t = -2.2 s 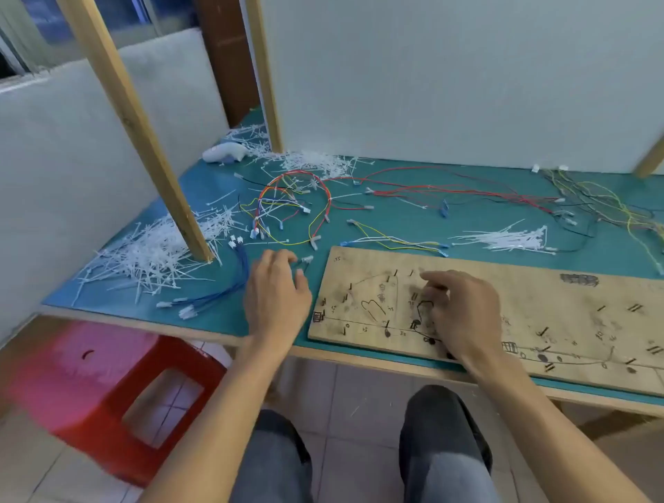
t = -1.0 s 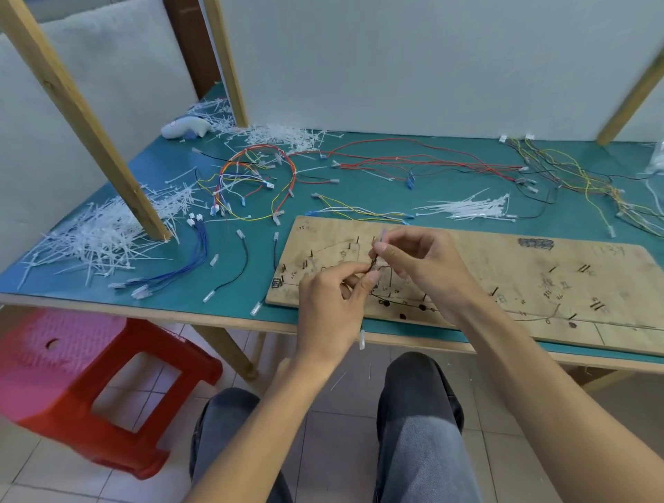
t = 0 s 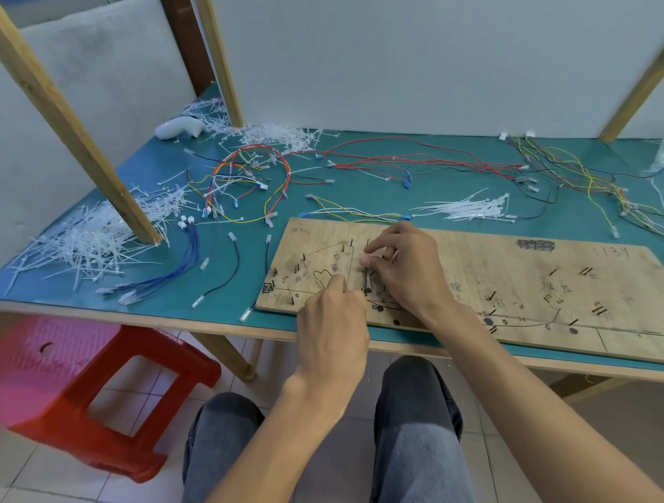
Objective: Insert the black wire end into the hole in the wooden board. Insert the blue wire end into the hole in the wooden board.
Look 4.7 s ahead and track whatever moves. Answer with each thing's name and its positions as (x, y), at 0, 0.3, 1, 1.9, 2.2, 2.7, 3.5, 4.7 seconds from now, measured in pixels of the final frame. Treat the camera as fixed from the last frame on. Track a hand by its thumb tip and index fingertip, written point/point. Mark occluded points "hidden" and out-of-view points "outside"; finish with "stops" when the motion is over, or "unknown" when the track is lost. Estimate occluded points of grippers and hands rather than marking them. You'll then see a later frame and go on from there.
short black wire: (367, 282) (362, 297) (364, 314) stops
blue wire with white connector: (178, 272) (178, 272) (190, 238) (194, 249) (188, 254) (111, 157) (292, 218) (366, 251)
blue wire with white connector: (170, 275) (170, 275) (186, 234) (193, 245) (186, 258) (99, 155) (278, 210) (195, 232)
left hand: (358, 296)/(359, 302) (353, 304)/(353, 313) (187, 239)/(185, 248) (183, 228)/(176, 244) (179, 227)/(172, 237) (96, 156)/(103, 168) (282, 221)/(277, 231) (192, 230)/(189, 238)
right hand: (362, 258)/(365, 254) (359, 269)/(365, 257) (360, 296)/(352, 275) (352, 284)/(354, 269) (353, 282)/(357, 267) (364, 267)/(362, 261) (289, 203)/(284, 207) (356, 197)/(353, 206)

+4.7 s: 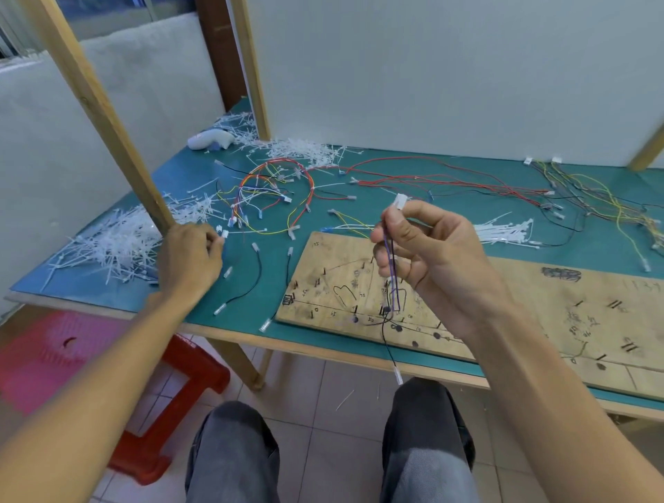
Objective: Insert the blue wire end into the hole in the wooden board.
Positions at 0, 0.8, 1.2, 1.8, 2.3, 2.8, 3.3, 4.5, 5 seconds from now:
blue wire with white connector: (392, 272) (369, 286) (372, 284) (370, 267) (336, 294) (337, 293) (336, 296) (337, 292) (336, 289)
blue wire with white connector: (222, 241) (201, 270) stops
left hand: (218, 238)/(215, 246) (357, 307)/(365, 331) (361, 310)/(361, 326) (340, 322)/(330, 341) (315, 265)/(313, 274) (315, 268)/(315, 274) (309, 277)/(319, 278) (316, 268)/(311, 279) (319, 268)/(313, 277)
right hand: (386, 219)/(382, 227) (379, 237)/(380, 237) (364, 249)/(372, 245) (345, 317)/(345, 316) (347, 310)/(344, 307) stops

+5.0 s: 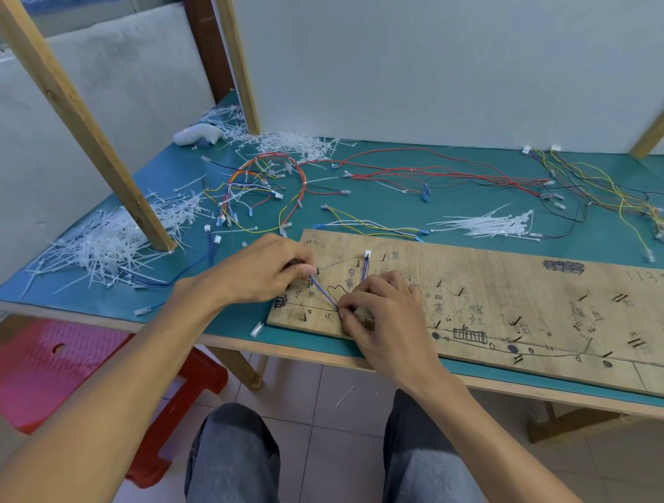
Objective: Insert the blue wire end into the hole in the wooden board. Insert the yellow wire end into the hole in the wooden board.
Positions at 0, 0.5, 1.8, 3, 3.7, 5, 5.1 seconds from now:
blue wire with white connector: (327, 295) (328, 295) (348, 300) (329, 301) stops
yellow and white wire pair: (370, 227) (370, 227) (419, 228) (402, 149) hidden (347, 285) (348, 288)
left hand: (311, 267)/(306, 277) (310, 269)/(308, 276) (385, 229)/(382, 226) (361, 66)/(368, 79) (339, 274)/(335, 258) (338, 320)/(340, 333) (339, 328)/(341, 343)
right hand: (341, 309)/(337, 307) (341, 310)/(335, 305) (344, 300)/(356, 283) (380, 275)/(374, 273) (389, 205)/(387, 217) (350, 251)/(355, 243) (352, 250)/(351, 248)

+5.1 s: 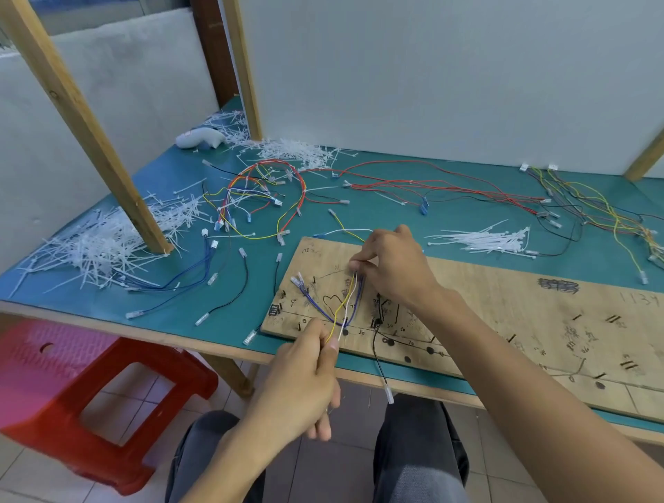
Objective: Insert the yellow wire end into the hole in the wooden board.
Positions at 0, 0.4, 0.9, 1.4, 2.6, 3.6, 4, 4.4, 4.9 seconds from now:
yellow and white wire pair: (344, 304) (339, 324) (343, 328) (344, 341) (345, 326) (351, 326) stops
left hand: (334, 339)/(335, 354) (334, 344)/(341, 359) (336, 341)/(338, 360) (321, 332)/(326, 359) (334, 341)/(342, 317) (324, 354)/(361, 324) (354, 351)/(369, 321) (357, 355)/(375, 327) (357, 352)/(373, 327)
right hand: (349, 260)/(348, 258) (345, 330)/(324, 317) (341, 330)/(329, 320) (345, 356)/(343, 348) (346, 363)/(343, 351) (388, 312)/(391, 318) (384, 288)/(391, 291) (376, 280)/(379, 276) (375, 286)/(382, 283)

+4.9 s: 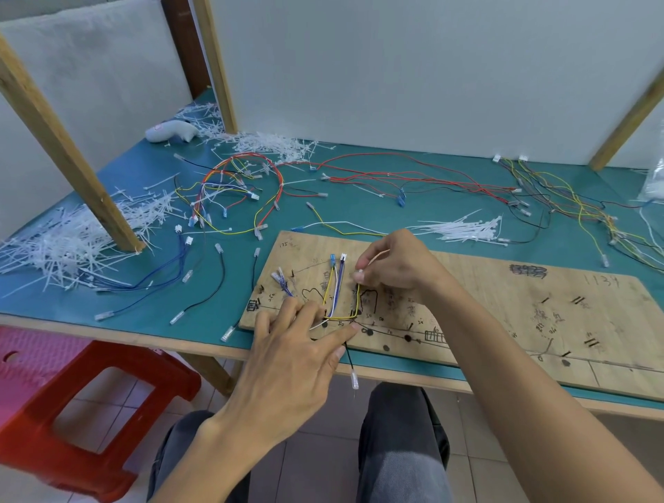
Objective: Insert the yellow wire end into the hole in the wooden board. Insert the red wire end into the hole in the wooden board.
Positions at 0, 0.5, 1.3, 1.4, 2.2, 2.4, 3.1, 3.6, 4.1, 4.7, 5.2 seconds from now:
yellow and white wire pair: (334, 318) (333, 318) (328, 319) (326, 319) (309, 312) (309, 309) (317, 313) (326, 312) stops
long red wire: (415, 176) (415, 176) (415, 176) (415, 176) (415, 176) (415, 176) (415, 176) (415, 176) (415, 176) (419, 164) (488, 75)
left hand: (336, 344)/(352, 318) (340, 343)/(353, 313) (312, 329)/(315, 311) (301, 336)/(304, 314) (279, 298)/(276, 300) (279, 284)/(283, 282) (273, 286)/(295, 287) (297, 263)/(322, 271) (332, 146)/(338, 149) (331, 154)/(339, 157) (409, 34)/(411, 50)
right hand: (354, 278)/(361, 274) (354, 268)/(364, 270) (351, 323)/(349, 313) (347, 325)/(350, 309) (318, 314)/(316, 308) (316, 314)/(316, 313) (310, 323)/(324, 295) (404, 232)/(406, 252) (392, 235)/(419, 254) (393, 232)/(419, 253) (399, 220)/(418, 248)

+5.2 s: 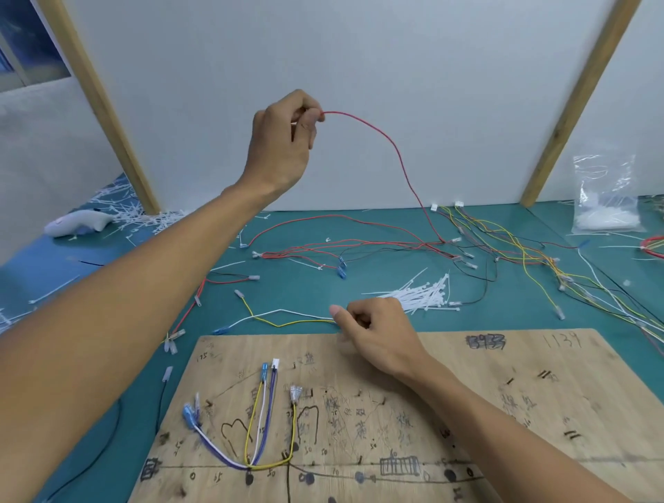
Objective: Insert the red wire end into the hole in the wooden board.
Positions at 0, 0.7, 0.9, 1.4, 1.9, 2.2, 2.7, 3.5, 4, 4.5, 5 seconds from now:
long red wire: (395, 148) (469, 128) (563, 176) outside (245, 475) (245, 482) (246, 483) (342, 464) (371, 452) (392, 453) (392, 460)
left hand: (307, 113)/(314, 127) (263, 256)/(264, 269) (225, 282)/(225, 307) (234, 454)/(239, 468) (154, 438)/(167, 431) (156, 434)/(163, 427) (160, 439)/(173, 431) outside/(250, 480) outside/(254, 476) outside/(253, 478) outside/(260, 469)
right hand: (334, 306)/(361, 335) (486, 125)/(469, 124) (645, 191)/(592, 163) outside (268, 474)/(274, 497) (259, 478)/(264, 487) (254, 484)/(261, 490) (379, 465)/(368, 465) (433, 449)/(403, 449) (462, 447)/(443, 442) (485, 495)/(430, 454)

